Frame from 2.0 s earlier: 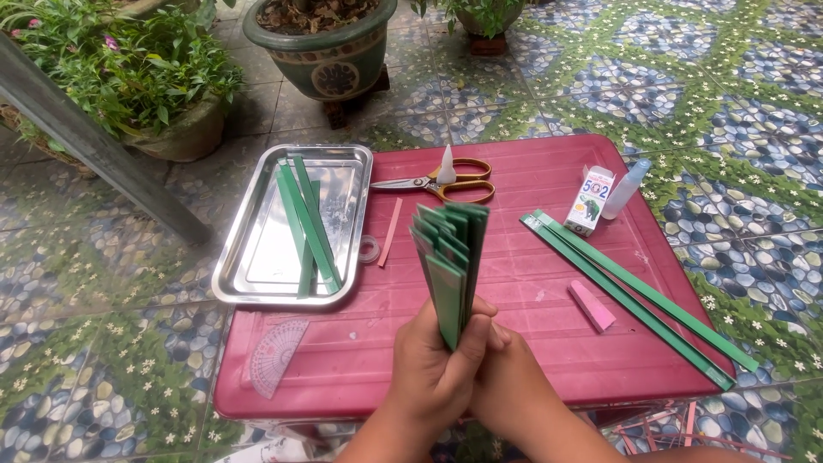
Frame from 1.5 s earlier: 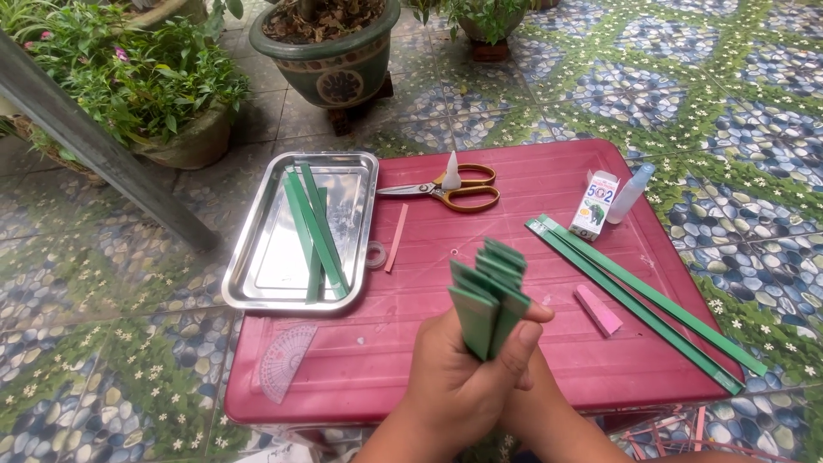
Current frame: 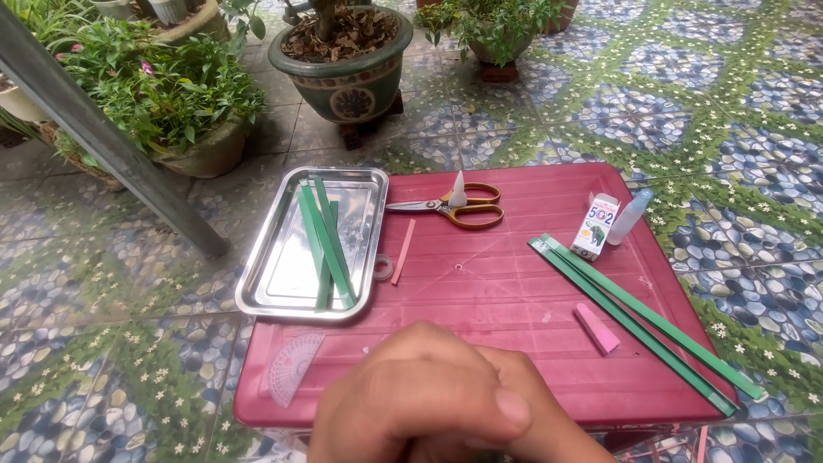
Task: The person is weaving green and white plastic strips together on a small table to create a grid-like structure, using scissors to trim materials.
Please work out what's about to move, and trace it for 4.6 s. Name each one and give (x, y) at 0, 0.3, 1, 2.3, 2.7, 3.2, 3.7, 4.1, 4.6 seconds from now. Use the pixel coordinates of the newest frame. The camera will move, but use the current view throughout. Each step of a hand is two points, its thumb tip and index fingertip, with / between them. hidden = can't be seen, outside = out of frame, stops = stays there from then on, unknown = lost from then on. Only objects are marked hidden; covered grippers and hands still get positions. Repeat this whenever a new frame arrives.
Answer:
bundle of green plastic strips: hidden hidden (439, 438) outside outside outside outside stops
left hand: (482, 383)/(510, 392) outside outside outside outside outside outside outside outside

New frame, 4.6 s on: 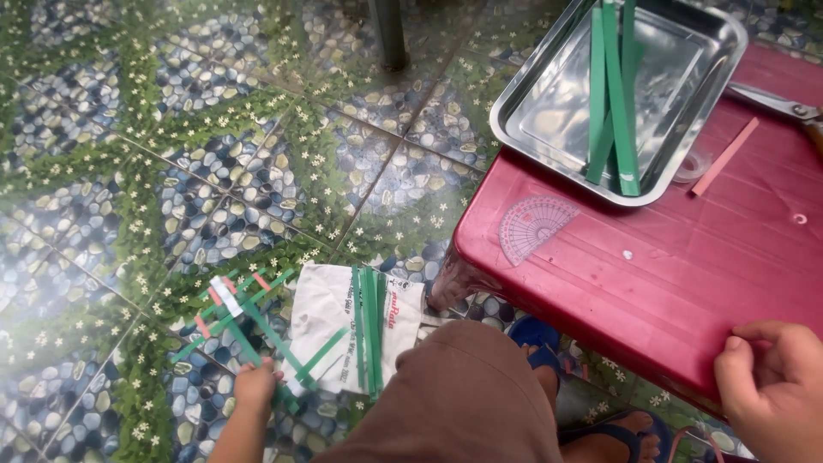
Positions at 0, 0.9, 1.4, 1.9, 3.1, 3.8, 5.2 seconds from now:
woven green, white and pink strip frame: (260, 342) hidden hidden outside outside outside outside
left hand: (265, 357)/(256, 365) (716, 221)/(700, 147) outside outside (788, 148)/(796, 124) (768, 128)/(776, 103) (688, 71)/(699, 46)
right hand: (731, 341)/(732, 338) outside outside outside outside outside (557, 126)/(580, 85)

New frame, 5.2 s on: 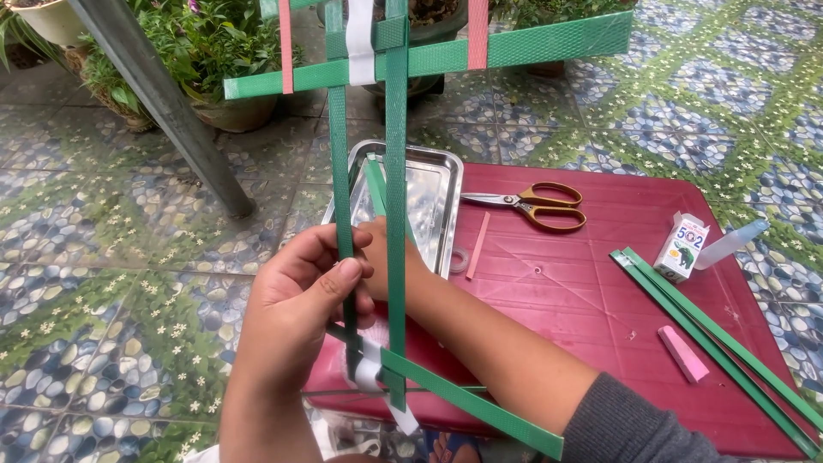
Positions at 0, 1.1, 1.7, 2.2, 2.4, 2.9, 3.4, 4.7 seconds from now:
woven green, white and pink strip frame: (370, 206) (504, 244) (550, 277) (579, 282) (574, 278) (559, 256) (570, 257) (574, 258)
gold-handled scissors: (531, 203) (567, 221) (768, 285) (725, 284) (727, 286) (711, 292) (744, 314) (762, 287)
left hand: (357, 264)/(368, 239) (480, 284)/(494, 266) (533, 288)/(522, 268) (556, 365)/(551, 324) (543, 361)/(545, 338) (543, 334)/(539, 316) (572, 380)/(559, 326) (574, 376)/(565, 326)
right hand: (342, 274)/(353, 236) (572, 237)/(595, 258) (805, 339)/(786, 321) (765, 336)/(749, 322) (767, 337)/(748, 325) (742, 338)/(726, 328) (782, 353)/(770, 341) (760, 320)/(767, 318)

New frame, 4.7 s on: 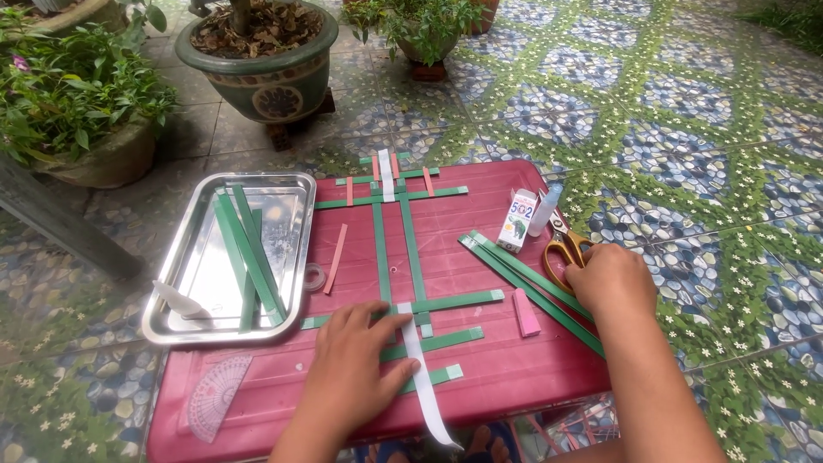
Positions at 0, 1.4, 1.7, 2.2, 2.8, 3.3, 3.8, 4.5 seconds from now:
left hand: (415, 363)/(407, 317) (372, 362)/(375, 348) (384, 382)/(381, 349) (383, 383)/(376, 347) (375, 381)/(371, 347) (371, 378)/(368, 346) (310, 306)/(329, 298) (255, 302)/(253, 297)
right hand: (571, 269)/(582, 265) (451, 346)/(446, 337) (453, 342)/(450, 331) (457, 366)/(451, 347) (455, 357)/(451, 340) (455, 353)/(450, 340) (461, 337)/(456, 334) (461, 321)/(459, 323)

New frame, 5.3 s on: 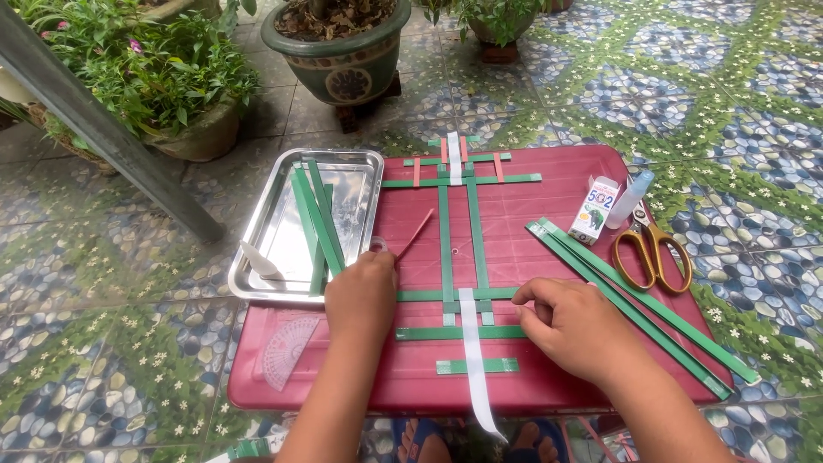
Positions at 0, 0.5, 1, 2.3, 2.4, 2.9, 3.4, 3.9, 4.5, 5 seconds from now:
thin pink plastic strip: (413, 237) (520, 281) (464, 339) (470, 302) (471, 303) (464, 301) (469, 298) (452, 320) (436, 340) (430, 333)
left hand: (380, 275)/(382, 284) (481, 324)/(483, 310) (469, 301)/(472, 312) (449, 292)/(449, 291) (450, 290)/(449, 293) (476, 312)/(465, 307) (451, 295)/(461, 305) (429, 285)/(429, 291) (418, 313)/(418, 298) (426, 320)/(426, 295)
right hand: (523, 310)/(517, 313) (513, 291)/(496, 294) (460, 340)/(480, 367) (501, 316)/(476, 310) (492, 319)/(474, 316) (485, 318)/(473, 324) (485, 314)/(471, 317) (464, 335)/(449, 318) (444, 347)/(436, 330) (440, 354)/(430, 335)

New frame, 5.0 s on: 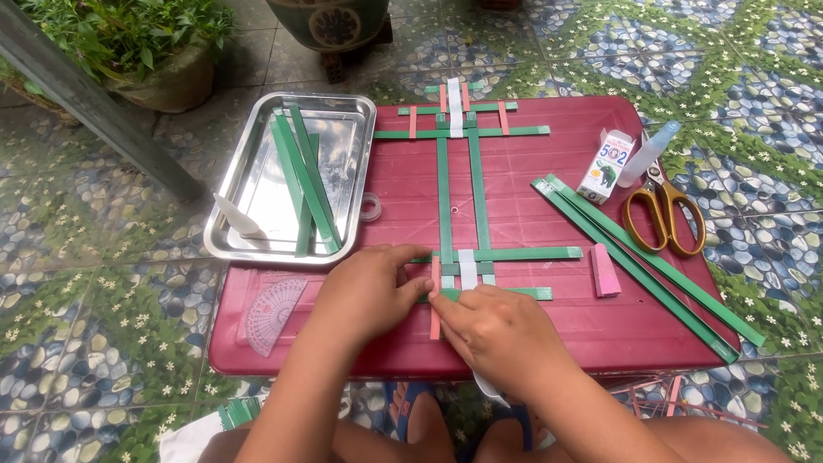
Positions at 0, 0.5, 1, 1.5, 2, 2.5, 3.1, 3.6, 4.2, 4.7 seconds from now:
thin pink plastic strip: (435, 296) (433, 298) (431, 301) (428, 303) (434, 289) (486, 269) (480, 266) (482, 265) (477, 267) outside
left hand: (428, 281)/(427, 255) (430, 282)/(428, 251) (432, 280)/(432, 253) (431, 278)/(432, 256) (428, 270)/(435, 255) (468, 288)/(484, 291) (457, 274)/(469, 283) (467, 272)/(470, 283) (466, 268)/(466, 286) (521, 447)/outside
right hand: (443, 317)/(432, 298) (440, 318)/(433, 299) (430, 334)/(431, 312) (423, 339)/(432, 327) (438, 314)/(439, 312) (515, 246)/(510, 266) (503, 257)/(498, 258) (491, 264)/(483, 268) (492, 263)/(483, 268) (625, 213)/(570, 223)

